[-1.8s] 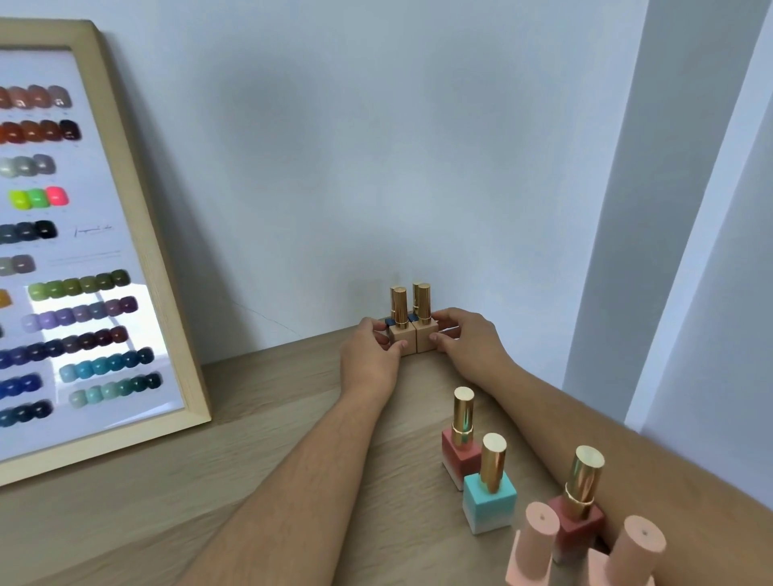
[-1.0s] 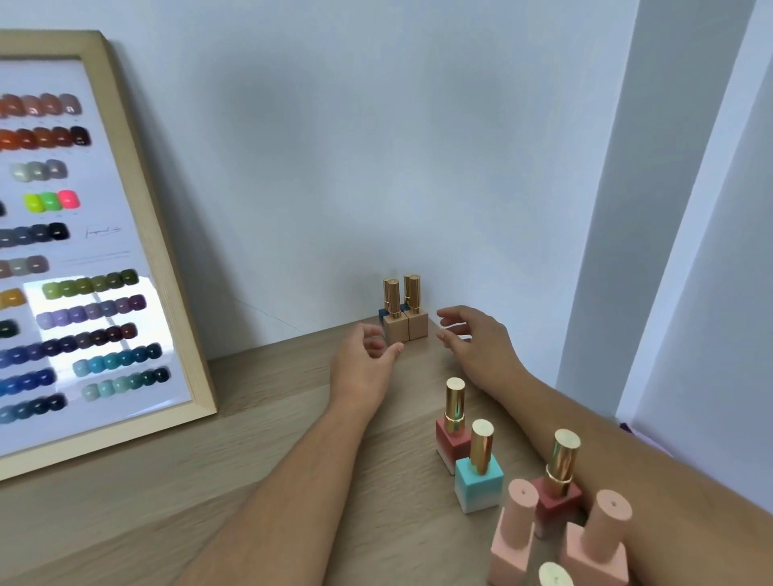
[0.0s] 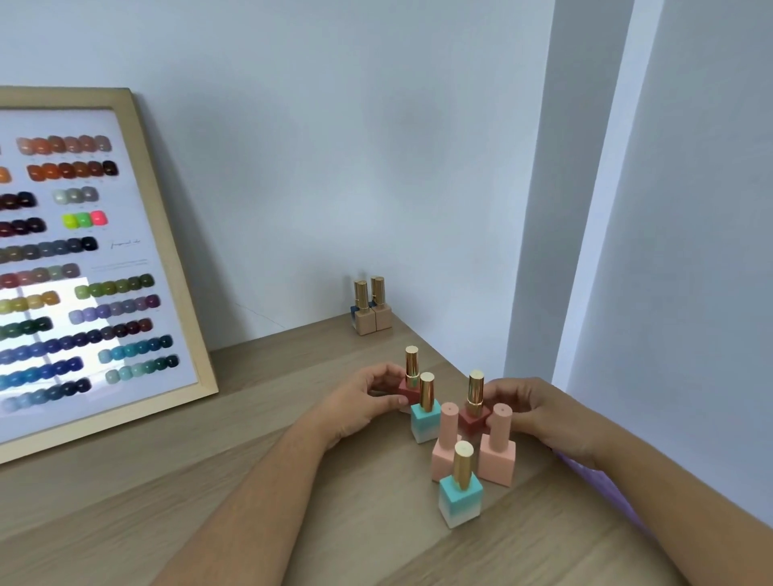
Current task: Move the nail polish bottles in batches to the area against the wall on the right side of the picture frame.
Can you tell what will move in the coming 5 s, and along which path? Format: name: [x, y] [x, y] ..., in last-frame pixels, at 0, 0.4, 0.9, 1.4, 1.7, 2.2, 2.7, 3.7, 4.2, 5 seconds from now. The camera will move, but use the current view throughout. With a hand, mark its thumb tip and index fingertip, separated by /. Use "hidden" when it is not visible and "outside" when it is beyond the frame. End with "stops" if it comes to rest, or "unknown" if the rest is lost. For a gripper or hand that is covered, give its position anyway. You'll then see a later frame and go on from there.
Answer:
red nail polish bottle with gold cap: [411, 381] [383, 346] [371, 320] [373, 320] [372, 317] [368, 314] stops
red nail polish bottle with gold cap: [473, 410] [448, 352] [399, 318] [391, 317] [388, 313] [385, 310] stops
pink nail polish bottle: [446, 446] [446, 446] [446, 446] [446, 446] [446, 446] [446, 446] [446, 446] [448, 437] [444, 437] [360, 334]
pink nail polish bottle: [498, 448] [498, 448] [498, 448] [498, 448] [498, 448] [498, 448] [498, 448] [496, 446] [495, 439] [409, 324]
left hand: [406, 401]/[415, 382] [383, 362]/[383, 344] [371, 332]/[368, 319] [376, 330]/[364, 321] [374, 326]/[359, 319] [369, 322]/[356, 316] [368, 321]/[353, 315] [447, 477]/[449, 443] [449, 463]/[443, 440] [362, 346]/[362, 335]
right hand: [484, 419]/[466, 411] [456, 361]/[443, 351] [405, 323]/[399, 315] [397, 322]/[394, 302] [394, 320]/[392, 304] [389, 317]/[388, 304] [392, 314]/[392, 300] [509, 448]/[497, 429] [494, 454]/[487, 438] [409, 332]/[407, 325]

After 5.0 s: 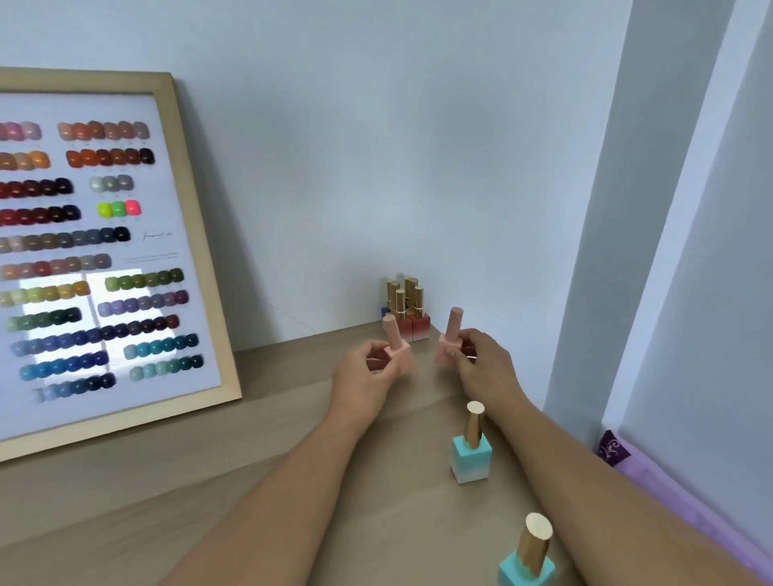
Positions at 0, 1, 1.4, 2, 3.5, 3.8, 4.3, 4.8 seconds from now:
pink nail polish bottle: [396, 346] [407, 331] [406, 327] [402, 322] [401, 312] stops
pink nail polish bottle: [451, 338] [425, 326] [424, 324] [421, 317] [420, 311] stops
turquoise nail polish bottle with gold cap: [471, 448] [471, 448] [471, 448] [471, 448] [483, 423] [461, 368] [434, 329] [428, 329]
turquoise nail polish bottle with gold cap: [528, 561] hidden hidden hidden [499, 537] [413, 399] [402, 335] [408, 331]
left hand: [397, 359]/[398, 347] [409, 336]/[394, 327] [407, 334]/[393, 328] [404, 328]/[389, 324] [508, 574]/[498, 543] [418, 419]/[412, 405] [404, 346]/[398, 338] [410, 340]/[398, 333]
right hand: [450, 348]/[449, 339] [434, 330]/[432, 310] [432, 328]/[427, 314] [434, 321]/[432, 306] [487, 430]/[474, 410] [465, 374]/[463, 356] [438, 332]/[439, 320] [435, 334]/[435, 316]

